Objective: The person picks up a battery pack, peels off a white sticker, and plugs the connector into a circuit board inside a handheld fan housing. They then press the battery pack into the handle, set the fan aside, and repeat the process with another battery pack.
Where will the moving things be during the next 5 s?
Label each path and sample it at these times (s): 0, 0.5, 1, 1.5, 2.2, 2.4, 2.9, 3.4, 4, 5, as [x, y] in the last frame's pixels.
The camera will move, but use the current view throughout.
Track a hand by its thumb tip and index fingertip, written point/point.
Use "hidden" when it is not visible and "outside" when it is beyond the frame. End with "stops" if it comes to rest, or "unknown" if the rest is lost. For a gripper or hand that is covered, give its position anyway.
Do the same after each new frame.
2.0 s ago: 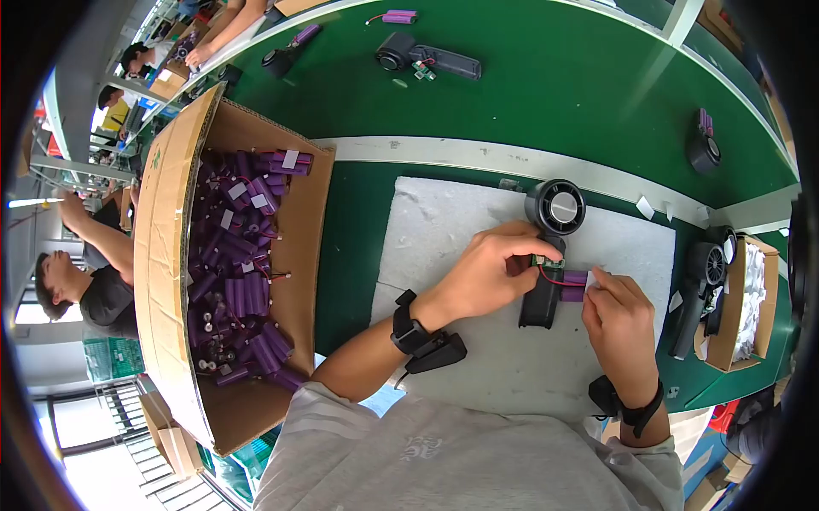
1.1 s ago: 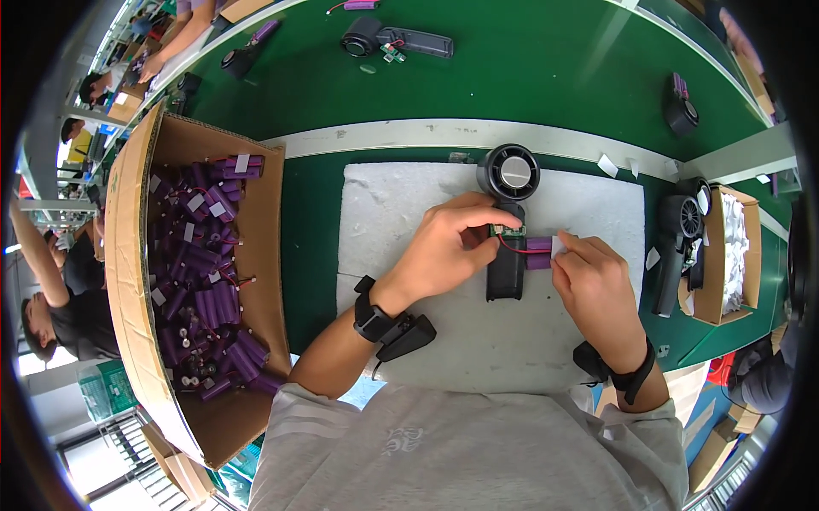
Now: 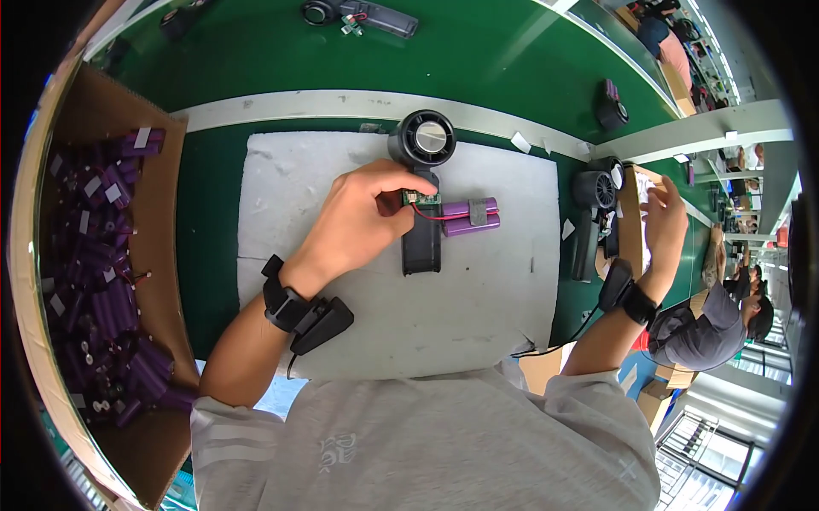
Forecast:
black handheld fan housing: [422, 187] [398, 194] [405, 168] [400, 157] [399, 153] [393, 151] [381, 146] [350, 145] [343, 157] [369, 175]
purple battery pack: [471, 216] [460, 246] [467, 265] [463, 264] [423, 250] [418, 242] [418, 237] [412, 231] [398, 222] [394, 215]
left hand: [404, 212]/[428, 190] [403, 210]/[426, 189] [405, 222]/[428, 196] [414, 219]/[427, 192] [412, 212]/[427, 190] [409, 214]/[428, 189] [407, 215]/[429, 189] [410, 212]/[430, 189] [417, 236]/[432, 193] [408, 244]/[426, 193]
right hand: [649, 184]/[653, 172] [458, 261]/[441, 222] [481, 285]/[445, 213] [476, 319]/[440, 223] [432, 299]/[423, 211] [425, 288]/[420, 216] [431, 283]/[426, 239] [428, 282]/[428, 243] [429, 280]/[433, 248] [424, 278]/[427, 223]

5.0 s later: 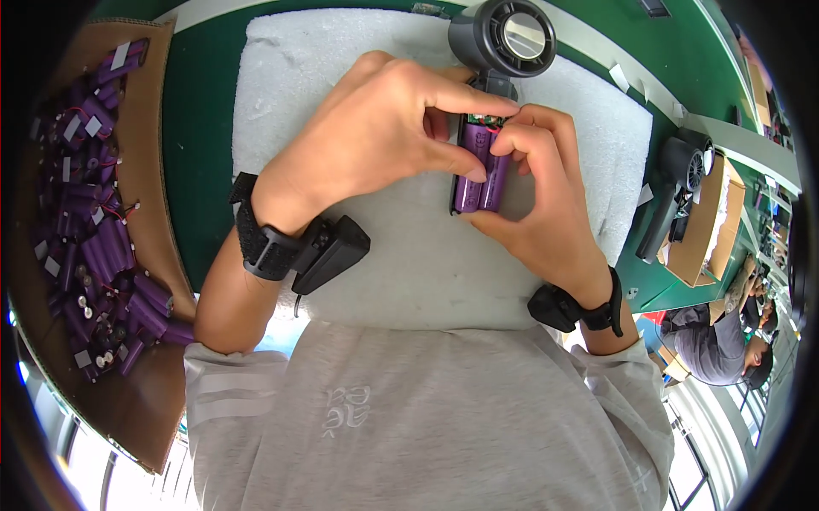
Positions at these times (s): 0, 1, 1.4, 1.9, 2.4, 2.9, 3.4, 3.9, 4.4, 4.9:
black handheld fan housing: [491, 100] outside hidden hidden hidden hidden hidden hidden hidden hidden
purple battery pack: [481, 167] [471, 217] hidden hidden hidden hidden hidden hidden hidden hidden
black handheld fan housing: [653, 5] [653, 5] [652, 7] [651, 10] [494, 111] [508, 123] [517, 130] [506, 130] [505, 126] [519, 132]
purple battery pack: hidden hidden hidden hidden hidden hidden hidden hidden outside [560, 160]
small green circuit board: hidden outside outside [632, 6] hidden hidden hidden hidden hidden [485, 153]
left hand: [461, 170]/[496, 109] [473, 140]/[509, 79] [464, 83]/[470, 35] [485, 79]/[485, 46] [508, 128]/[500, 85] [513, 145]/[501, 115] [512, 149]/[503, 118] [504, 153]/[491, 115] [496, 165]/[483, 132] [487, 172]/[494, 143]
right hand: [473, 213]/[494, 150] [481, 189]/[489, 107] unknown

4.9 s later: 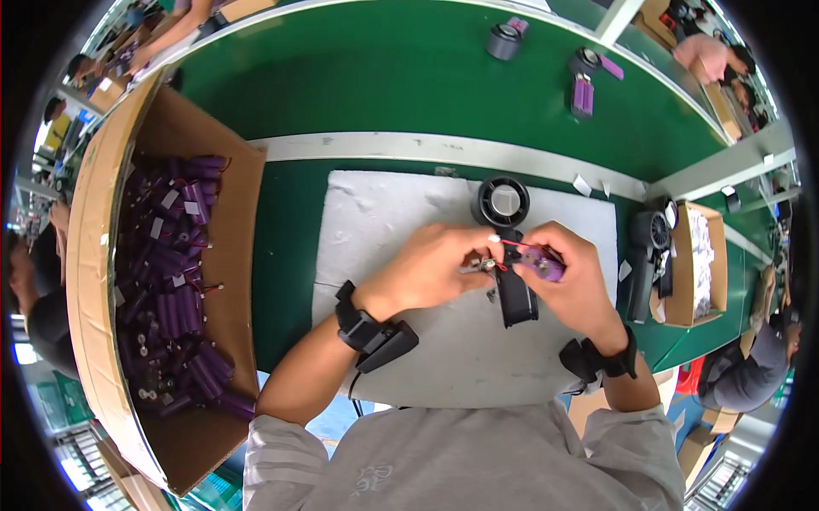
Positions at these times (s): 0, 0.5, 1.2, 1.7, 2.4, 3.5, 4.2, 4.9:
purple battery pack: [543, 263] [516, 290] [517, 290] [523, 288] [537, 278] [531, 278] [533, 283] [530, 286]
small green circuit board: [485, 263] [487, 267] [484, 264] [483, 261] [497, 248] [496, 245] [493, 247] [490, 251]
left hand: [494, 283]/[496, 261] [483, 287]/[491, 263] [461, 271]/[482, 271] [475, 278]/[487, 273] [491, 267]/[484, 268] [484, 268]/[487, 266] [487, 273]/[488, 267] [469, 276]/[488, 252]
right hand: [516, 271]/[525, 253] [501, 287]/[503, 270] [501, 285]/[505, 271] [497, 285]/[499, 270] [504, 280]/[509, 252] [504, 276]/[508, 268] [503, 274]/[502, 266] [499, 282]/[497, 271]

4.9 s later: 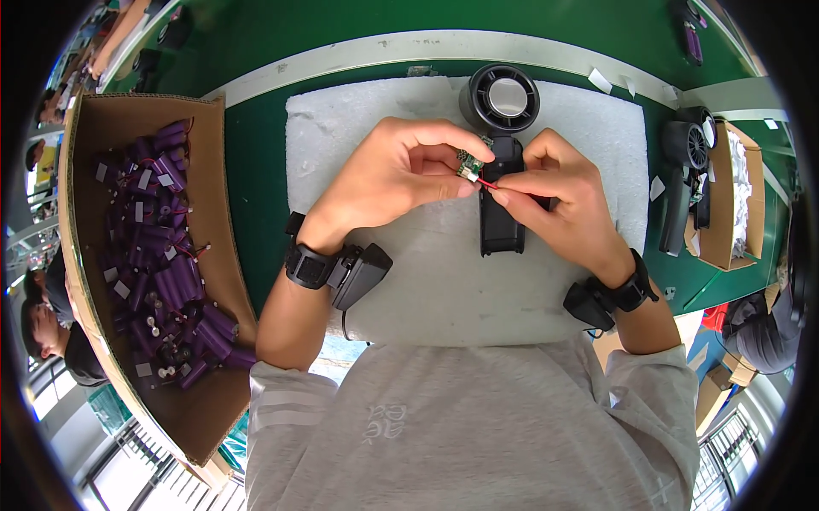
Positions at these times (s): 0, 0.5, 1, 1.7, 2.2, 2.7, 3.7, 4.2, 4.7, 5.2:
small green circuit board: [472, 162] [478, 160] [480, 157] [483, 155] [497, 159] [505, 160] [503, 160] [502, 164] stops
left hand: [464, 191]/[484, 161] [464, 184]/[483, 155] [464, 184]/[479, 153] [471, 185]/[485, 154] [467, 178]/[499, 141] [476, 173]/[496, 143] [477, 178]/[490, 153] [487, 190]/[491, 155] [478, 187]/[494, 156] [479, 183]/[495, 156]
right hand: [502, 197]/[499, 183] [503, 197]/[500, 183] [504, 195]/[503, 185] [505, 191]/[504, 182] [508, 184]/[511, 168] [506, 175]/[516, 145] [503, 171]/[503, 141] [513, 166]/[512, 143] [521, 175]/[510, 156] [522, 174]/[511, 155]

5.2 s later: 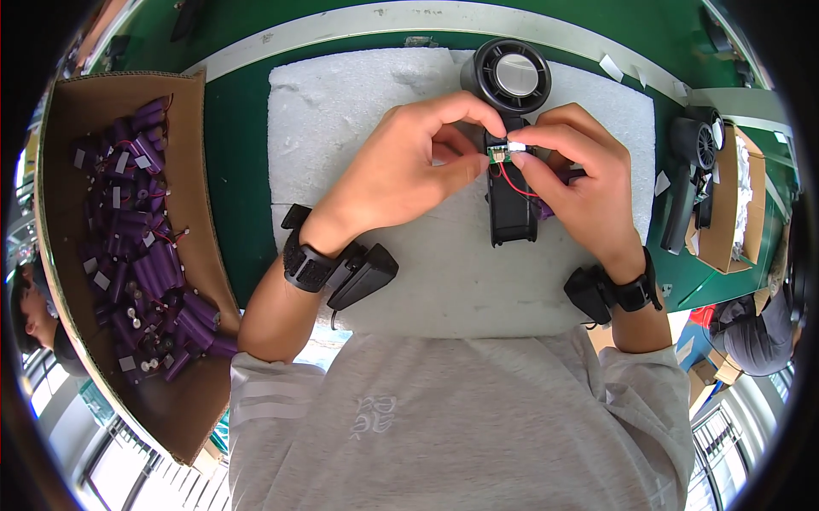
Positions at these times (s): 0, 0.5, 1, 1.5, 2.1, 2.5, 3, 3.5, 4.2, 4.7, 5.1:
black handheld fan housing: [511, 139] [510, 138] [509, 139] [489, 118] [484, 110] [482, 112] [483, 111] [483, 112] [482, 111] [484, 107] [484, 115]
purple battery pack: [549, 203] [549, 203] [549, 203] [554, 181] [551, 159] [545, 159] [548, 158] [547, 159] [547, 158] [549, 154] [547, 164]
white sticker: hidden hidden hidden [565, 183] [561, 166] [549, 152] [555, 153] [554, 156] [553, 153] [555, 147] [554, 156]
small green circuit board: [505, 152] [505, 153] [507, 153] [493, 128] [481, 122] [481, 123] [483, 123] [483, 123] [482, 123] [485, 118] [484, 128]
left hand: [477, 165]/[497, 137] [477, 161]/[493, 139] [466, 157]/[513, 145] [457, 139]/[500, 119] [468, 143]/[491, 113] [464, 143]/[488, 118] [454, 143]/[486, 116] [461, 141]/[488, 116] [462, 142]/[496, 115] [465, 137]/[495, 112] [464, 146]/[496, 123]
right hand: [524, 157]/[515, 136] [523, 155]/[516, 133] [518, 159]/[528, 131] [520, 190]/[508, 113] [540, 180]/[512, 125] [559, 170]/[556, 153] [561, 174]/[561, 164] [566, 177]/[565, 165] [559, 178]/[564, 171] [570, 172]/[573, 165] [556, 179]/[566, 170]

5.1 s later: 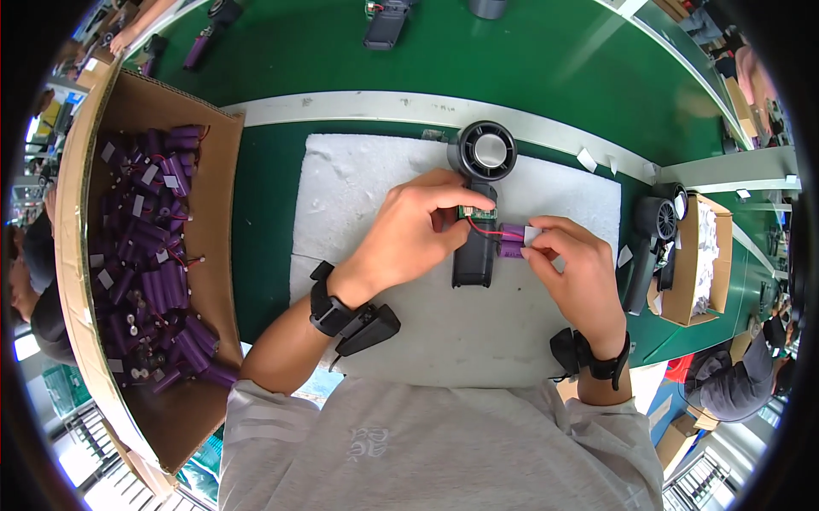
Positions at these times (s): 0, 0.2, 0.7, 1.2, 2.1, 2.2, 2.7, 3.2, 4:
purple battery pack: [526, 241] [527, 240] [522, 240] [513, 255] [523, 285] [521, 284] [496, 285] [489, 265] [483, 260]
left hand: [460, 224]/[487, 208] [458, 225]/[487, 206] [448, 222]/[474, 201] [444, 222]/[471, 200] [466, 229]/[485, 203] [468, 228]/[487, 204] [471, 228]/[488, 203] [476, 224]/[489, 204] [467, 226]/[491, 203]
right hand: [532, 254]/[541, 247] [536, 250]/[543, 245] [700, 199]/[693, 179] [512, 261]/[503, 227] [526, 337]/[500, 240] [522, 335]/[503, 239] [500, 331]/[483, 243] [492, 300]/[492, 240] [494, 291]/[491, 266]

